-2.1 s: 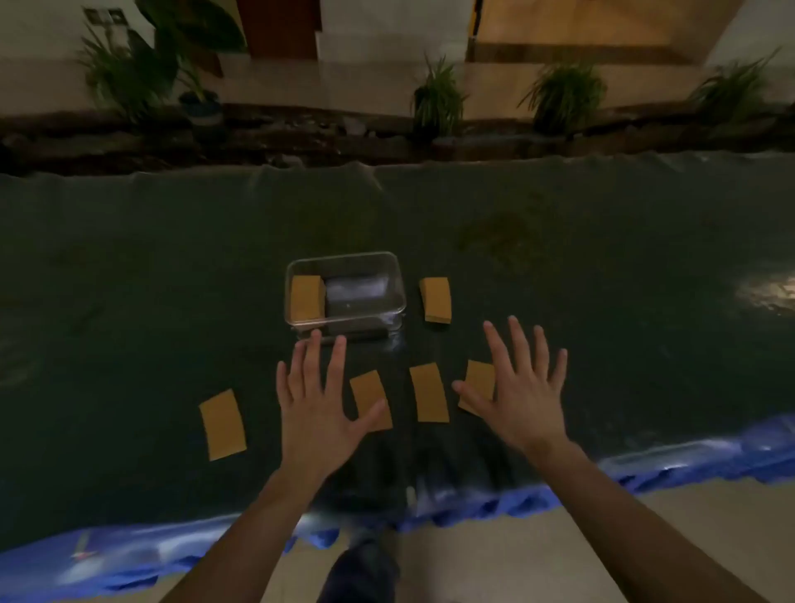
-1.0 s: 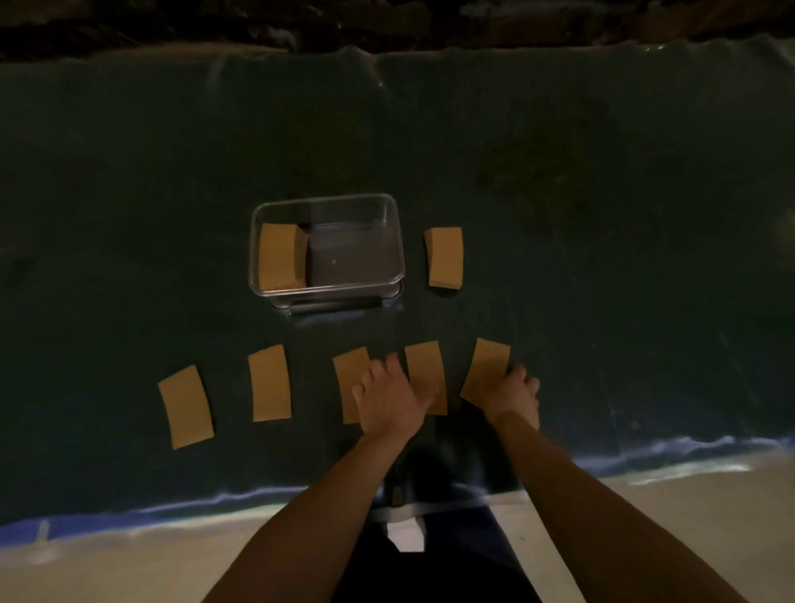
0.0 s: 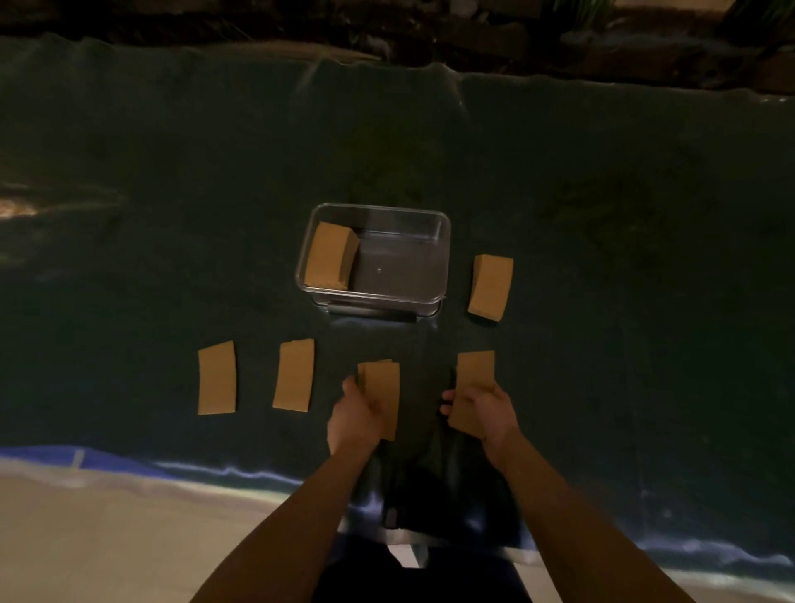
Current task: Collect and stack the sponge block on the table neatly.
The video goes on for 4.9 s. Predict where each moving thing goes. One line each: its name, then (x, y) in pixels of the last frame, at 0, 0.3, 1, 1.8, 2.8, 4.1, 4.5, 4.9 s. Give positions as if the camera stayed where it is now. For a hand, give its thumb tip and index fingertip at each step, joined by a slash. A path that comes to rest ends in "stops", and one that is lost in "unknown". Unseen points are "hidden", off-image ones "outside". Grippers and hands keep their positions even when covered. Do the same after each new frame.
flat tan sponge piece: (381, 399) (382, 390) (340, 372) hidden hidden hidden hidden hidden
flat tan sponge piece: (473, 392) (467, 395) (436, 384) (384, 379) (352, 382) (371, 379) (425, 387) (500, 372)
left hand: (375, 403)/(355, 382) (373, 398)/(362, 382) (336, 378)/(330, 363) (382, 435)/(386, 318) (339, 426)/(347, 323) (358, 356)/(351, 345) (409, 441)/(453, 330) (485, 418)/(544, 327)
right hand: (459, 395)/(459, 383) (454, 379)/(448, 382) (424, 354)/(415, 365) (365, 378)/(353, 372) (361, 331)/(342, 344) (359, 339)/(360, 337) (407, 351)/(408, 342) (484, 340)/(473, 329)

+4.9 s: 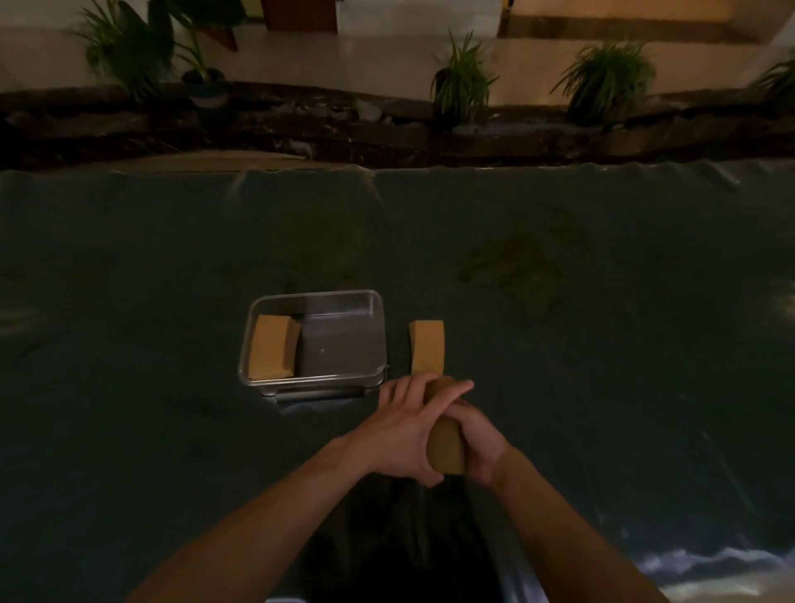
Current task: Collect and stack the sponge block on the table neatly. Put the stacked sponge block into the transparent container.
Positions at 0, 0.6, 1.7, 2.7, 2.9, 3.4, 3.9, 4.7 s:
flat tan sponge piece: (445, 430) (467, 377) hidden hidden hidden hidden hidden hidden
stack of tan sponge pieces: (427, 348) (427, 348) (428, 352) (436, 365) (444, 371) (432, 398) (310, 473) (303, 467)
left hand: (439, 479)/(472, 381) (486, 422)/(469, 325) (414, 344)/(414, 343) (431, 356)/(424, 362) (437, 369)/(434, 368) (428, 414)/(431, 398) (299, 506)/(297, 452) (284, 492)/(284, 451)
right hand: (424, 403)/(414, 393) (477, 370)/(471, 369) (445, 345)/(445, 341) (442, 364)/(441, 362) (449, 370)/(449, 361) (429, 413)/(433, 377) (320, 508)/(309, 456) (306, 490)/(317, 451)

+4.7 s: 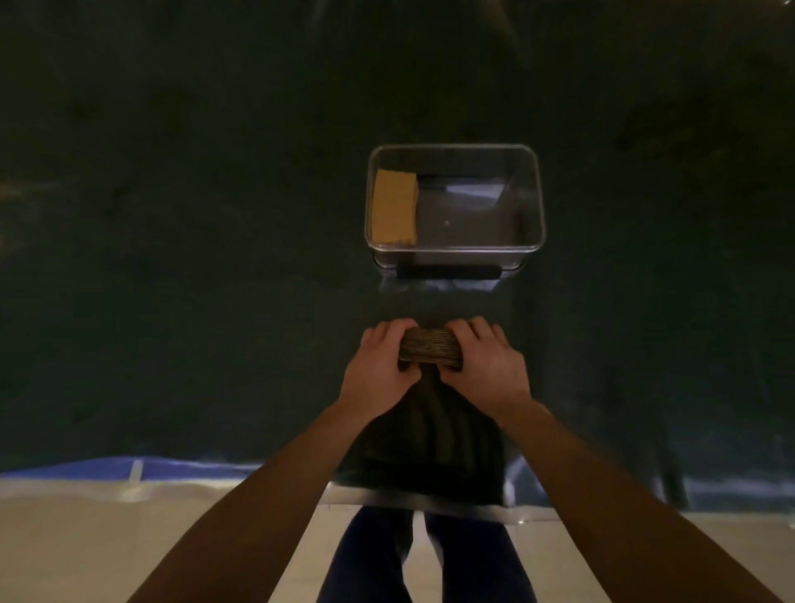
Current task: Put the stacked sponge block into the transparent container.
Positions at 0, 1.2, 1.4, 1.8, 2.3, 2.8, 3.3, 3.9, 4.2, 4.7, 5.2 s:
stack of tan sponge pieces: (430, 347) (430, 344) (432, 343) (449, 351) (455, 348) (457, 351) (452, 354) (441, 350) (438, 339) stops
left hand: (415, 369)/(414, 327) (391, 340)/(376, 311) (406, 344)/(394, 306) (433, 381)/(440, 322) (429, 386)/(437, 323) (425, 390)/(438, 326) (423, 391)/(435, 328) (411, 376)/(426, 328) (416, 355)/(421, 315) (411, 355)/(416, 318) (409, 361)/(408, 325)
right hand: (440, 370)/(449, 332) (437, 367)/(447, 326) (436, 369)/(445, 327) (434, 367)/(446, 329) (492, 371)/(529, 332) (470, 369)/(505, 325) (462, 373)/(495, 327) (444, 371)/(453, 331) (444, 361)/(455, 321) (447, 361)/(455, 319) (448, 364)/(458, 327)

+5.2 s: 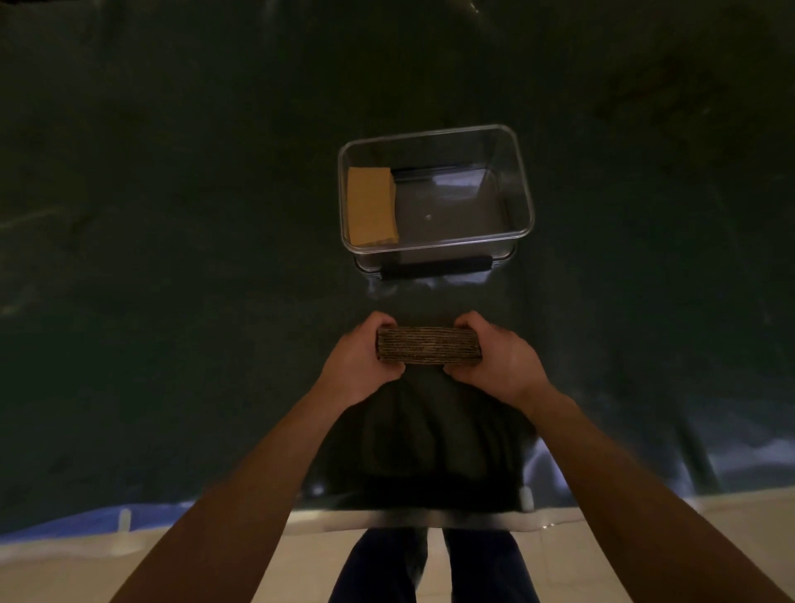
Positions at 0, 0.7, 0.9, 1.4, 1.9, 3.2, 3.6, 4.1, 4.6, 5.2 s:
stack of tan sponge pieces: (429, 346) (422, 341) (422, 343) (422, 345) (426, 335) (406, 303) (426, 255) (508, 172) (537, 119) (507, 114)
left hand: (404, 368)/(399, 330) (396, 367)/(390, 328) (395, 366)/(390, 329) (399, 369)/(390, 335) (397, 364)/(392, 324) (388, 245)/(380, 232) (412, 191)/(409, 190) (499, 125)/(492, 126) (531, 65)/(508, 88) (501, 86)/(476, 110)
right hand: (446, 368)/(453, 327) (439, 362)/(450, 323) (441, 361)/(453, 322) (439, 365)/(452, 329) (436, 374)/(442, 332) (390, 254)/(406, 244) (419, 201)/(427, 202) (501, 126)/(492, 143) (539, 72)/(520, 99) (511, 77)/(509, 92)

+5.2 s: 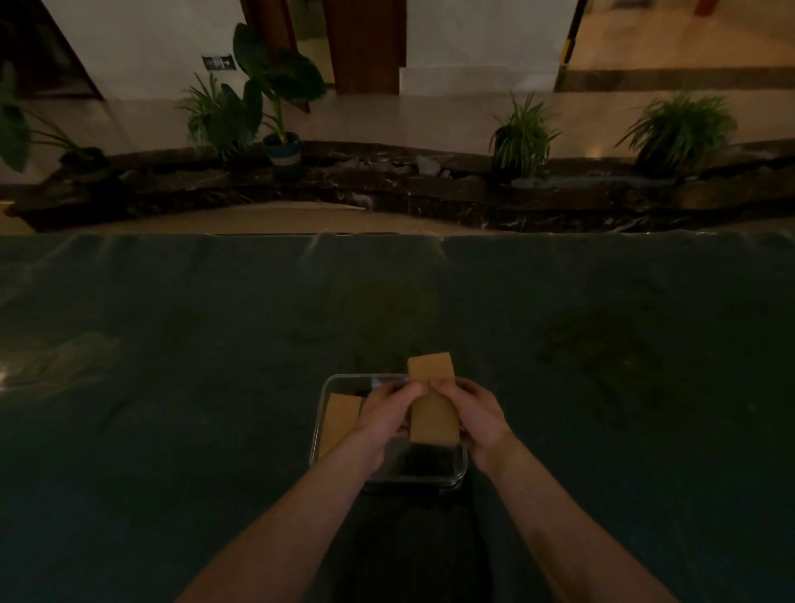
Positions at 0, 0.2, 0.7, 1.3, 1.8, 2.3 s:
stack of tan sponge pieces: (434, 399) (425, 404) (427, 431) (439, 431) stops
left hand: (427, 383)/(417, 385) (417, 392)/(406, 391) (423, 422)/(414, 416) (433, 425)/(432, 422) (434, 426)/(434, 424) (434, 421)/(434, 429)
right hand: (431, 382)/(436, 382) (452, 377)/(452, 382) (465, 418)/(459, 416) (462, 413)/(457, 416) (461, 412)/(458, 416) (467, 406)/(465, 412)

